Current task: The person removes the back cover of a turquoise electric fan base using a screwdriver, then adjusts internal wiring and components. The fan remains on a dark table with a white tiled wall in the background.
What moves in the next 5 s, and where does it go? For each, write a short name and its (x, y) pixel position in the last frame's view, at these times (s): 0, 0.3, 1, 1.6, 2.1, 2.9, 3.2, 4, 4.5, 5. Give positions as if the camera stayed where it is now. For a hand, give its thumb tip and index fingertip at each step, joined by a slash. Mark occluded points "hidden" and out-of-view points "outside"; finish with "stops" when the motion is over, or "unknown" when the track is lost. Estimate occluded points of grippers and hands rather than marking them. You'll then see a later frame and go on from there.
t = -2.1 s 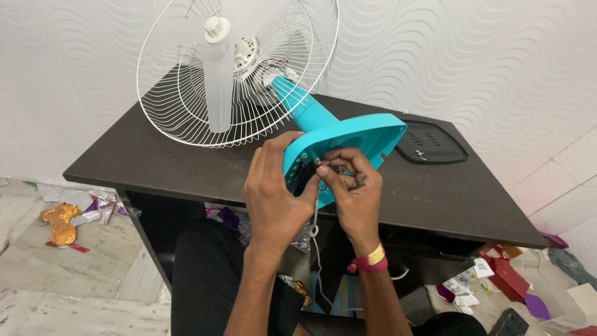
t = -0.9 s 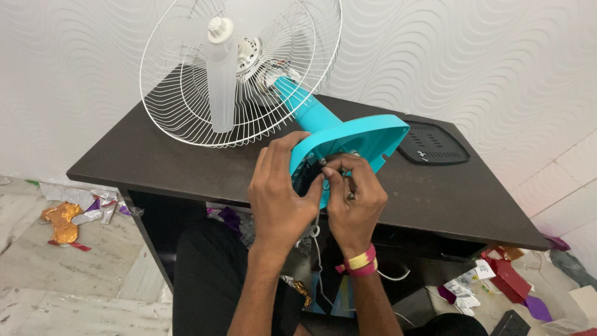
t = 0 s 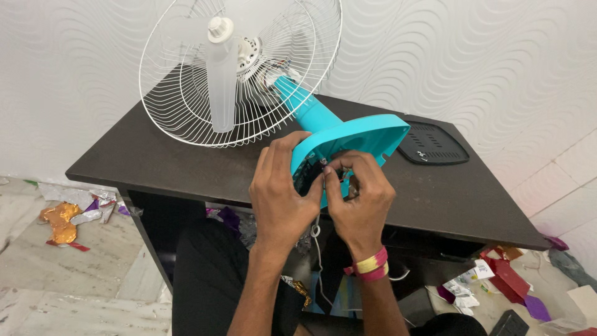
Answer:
right hand: (328, 168)/(334, 166) (330, 170)/(335, 169) (330, 168)/(335, 163) (332, 167)/(334, 155) (335, 170)/(333, 163) (335, 164)/(332, 166) (338, 162)/(333, 164) (357, 163)/(355, 159) (333, 171)/(338, 164) (332, 167)/(336, 161)

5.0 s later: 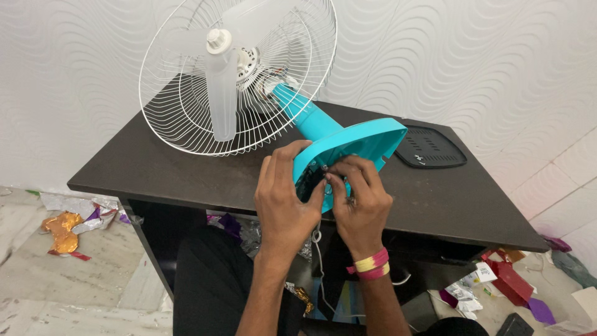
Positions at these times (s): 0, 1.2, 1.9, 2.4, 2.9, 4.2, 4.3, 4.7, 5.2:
green-handled screwdriver: hidden hidden hidden (398, 229) (397, 247) hidden hidden (411, 197) (421, 213)
left hand: (329, 180)/(309, 147) (330, 181)/(309, 147) (329, 180)/(308, 146) (324, 188)/(296, 146) (302, 188)/(296, 156) (314, 199)/(319, 179) (317, 199)/(321, 179) (289, 193)/(251, 181) (341, 193)/(313, 168)
right hand: (330, 173)/(333, 168) (331, 169)/(333, 169) (329, 172)/(330, 171) (406, 187)/(397, 182) (393, 208)/(389, 198) (327, 170)/(328, 166) (325, 167)/(327, 164) (389, 166)/(387, 159) (419, 198)/(425, 187)

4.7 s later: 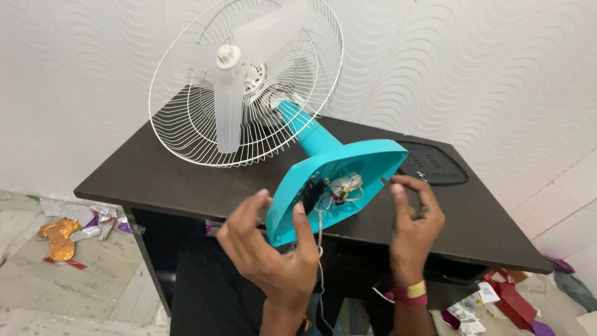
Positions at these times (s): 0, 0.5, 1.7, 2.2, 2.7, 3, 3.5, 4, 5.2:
green-handled screwdriver: (416, 216) (424, 231) (392, 199) (387, 198) (379, 188) (387, 194) (388, 215) (386, 218) (379, 217)
left hand: (298, 208)/(263, 195) (347, 209)/(320, 183) (360, 181)/(352, 146) (361, 181)/(351, 147) (363, 180)/(351, 147) (361, 180)/(351, 146) (351, 193)/(334, 168) (347, 203)/(328, 174) (346, 202)/(323, 184)
right hand: (395, 184)/(393, 177) (422, 216)/(428, 205) (378, 190)/(375, 175) (375, 192)/(374, 180) (383, 189)/(374, 170) (381, 188)/(375, 176) (382, 207)/(379, 195) (377, 212)/(374, 201) (371, 211)/(367, 202)

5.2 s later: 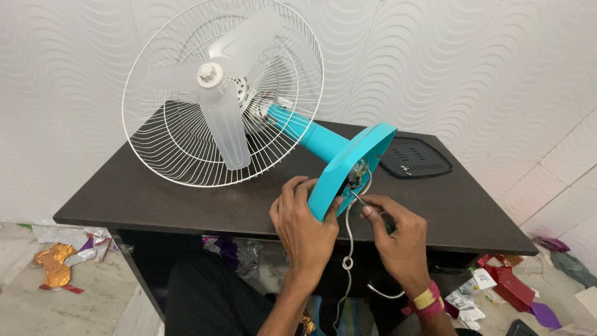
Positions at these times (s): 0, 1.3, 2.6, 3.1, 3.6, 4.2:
left hand: (341, 202)/(317, 186) (332, 209)/(312, 180) (333, 205)/(319, 188) (335, 203)/(319, 177) (330, 200)/(322, 178) (329, 204)/(322, 170)

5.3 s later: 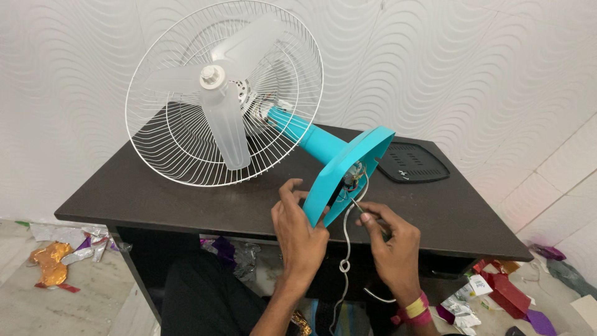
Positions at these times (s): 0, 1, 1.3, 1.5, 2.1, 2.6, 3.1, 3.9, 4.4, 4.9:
left hand: (324, 213)/(300, 180) (325, 209)/(320, 188) (328, 207)/(320, 183) (327, 207)/(312, 168) (323, 210)/(327, 172) (327, 208)/(326, 168) (332, 208)/(325, 169) (328, 206)/(306, 176) (328, 209)/(325, 175) (341, 214)/(314, 154)

